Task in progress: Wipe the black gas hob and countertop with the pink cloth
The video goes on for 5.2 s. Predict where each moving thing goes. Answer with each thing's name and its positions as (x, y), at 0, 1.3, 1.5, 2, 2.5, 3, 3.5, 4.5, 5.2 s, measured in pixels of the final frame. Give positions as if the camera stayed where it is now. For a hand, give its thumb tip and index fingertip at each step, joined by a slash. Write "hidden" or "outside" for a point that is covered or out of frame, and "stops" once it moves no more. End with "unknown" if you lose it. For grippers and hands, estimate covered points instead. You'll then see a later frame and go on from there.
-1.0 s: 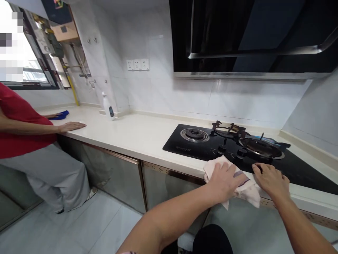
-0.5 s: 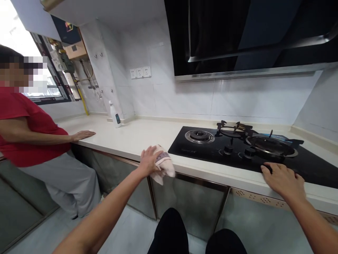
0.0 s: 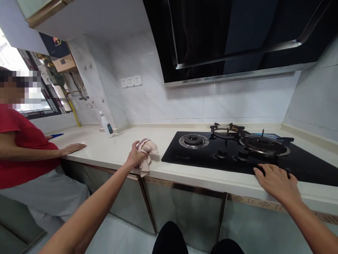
pink cloth with purple stripe: (146, 154) (203, 172) (174, 160) (144, 164) (209, 183) (211, 185) (144, 175) (216, 198) (241, 190)
left hand: (148, 155)/(143, 143) (206, 175)/(205, 163) (175, 163)/(175, 154) (145, 162)/(145, 156) (219, 190)/(213, 174) (215, 195)/(220, 184) (146, 182)/(148, 167) (221, 196)/(226, 172) (195, 161)/(194, 157)
right hand: (256, 168)/(257, 166) (257, 169)/(259, 167) (256, 170)/(258, 168) (256, 170)/(258, 166) (256, 169)/(258, 166) (258, 171)/(260, 168) (255, 169)/(258, 167) (217, 180)/(215, 165) (227, 187)/(227, 172)

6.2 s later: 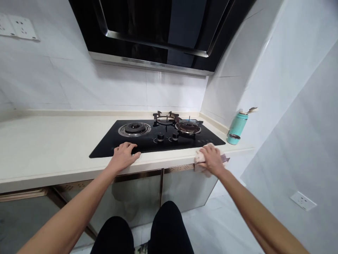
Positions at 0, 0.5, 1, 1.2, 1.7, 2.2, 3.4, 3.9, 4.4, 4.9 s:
pink cloth with purple stripe: (208, 158) (183, 165) (235, 175) (233, 165) (188, 172) (189, 176) (98, 227) (101, 217) (71, 199) (138, 187)
left hand: (138, 152)/(137, 147) (136, 152)/(134, 147) (138, 152)/(135, 147) (138, 152)/(136, 147) (140, 153)/(137, 147) (139, 153)/(137, 147) (124, 165)/(128, 159) (90, 211)/(84, 206) (63, 193)/(51, 197) (139, 179)/(133, 179)
right hand: (198, 163)/(198, 151) (177, 166)/(172, 156) (237, 160)/(245, 155) (244, 156)/(245, 157) (198, 165)/(206, 167) (196, 164)/(203, 164) (107, 187)/(119, 172) (105, 201)/(108, 186) (175, 151)/(176, 149) (170, 154)/(173, 151)

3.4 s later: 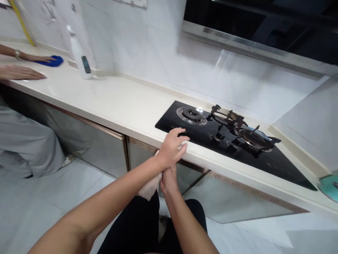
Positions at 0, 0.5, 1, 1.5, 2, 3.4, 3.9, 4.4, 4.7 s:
pink cloth with purple stripe: (151, 183) (152, 177) (133, 149) (181, 169) (198, 176) (149, 174) (154, 160) (100, 143) (106, 138)
left hand: (183, 146)/(187, 141) (148, 168)/(142, 159) (132, 141)/(123, 140) (184, 163)/(177, 158) (195, 183)/(193, 171) (144, 161)/(147, 163) (153, 153)/(147, 151) (95, 138)/(95, 139) (106, 134)/(98, 133)
right hand: (165, 157)/(171, 148) (165, 170)/(167, 157) (231, 156)/(231, 153) (226, 156)/(227, 154) (229, 156)/(229, 155) unknown

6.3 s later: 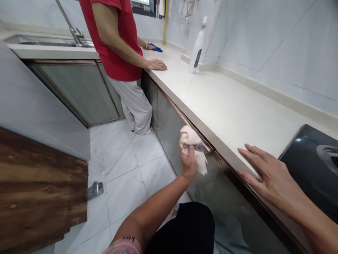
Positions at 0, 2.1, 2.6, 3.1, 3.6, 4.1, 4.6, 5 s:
pink cloth with purple stripe: hidden (259, 232) (247, 217) (236, 204) (240, 204) (272, 242) (274, 249) outside
right hand: (241, 171)/(238, 150) (243, 167)/(238, 150) (246, 165)/(241, 152) outside (265, 224)/(251, 212) unknown

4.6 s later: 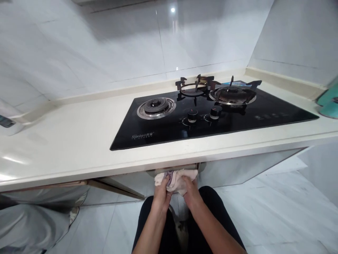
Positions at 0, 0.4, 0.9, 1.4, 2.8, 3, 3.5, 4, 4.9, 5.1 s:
pink cloth with purple stripe: (176, 179) (209, 172) (224, 164) (228, 160) (241, 165) (246, 163) (259, 157) (240, 161) (207, 169) (182, 175)
left hand: (171, 176)/(167, 173) (203, 170)/(196, 166) (213, 185)/(213, 182) (217, 162)/(225, 154) (218, 155)/(219, 154) (219, 158)/(220, 154) (219, 159)/(220, 157) (218, 161)/(219, 159) (186, 160)/(185, 153) (166, 162)/(161, 155)

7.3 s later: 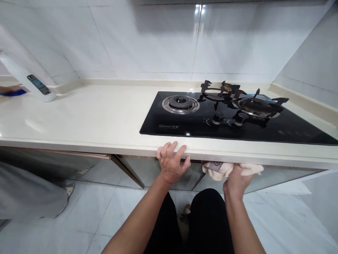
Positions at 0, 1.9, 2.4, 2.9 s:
pink cloth with purple stripe: (230, 170) (291, 173) (240, 167) hidden
left hand: (187, 155)/(185, 147) (233, 156)/(240, 150) (231, 160)/(239, 151) (215, 163)/(223, 152)
right hand: (236, 163)/(249, 160) (306, 168)/(314, 165) (236, 169)/(245, 164) unknown

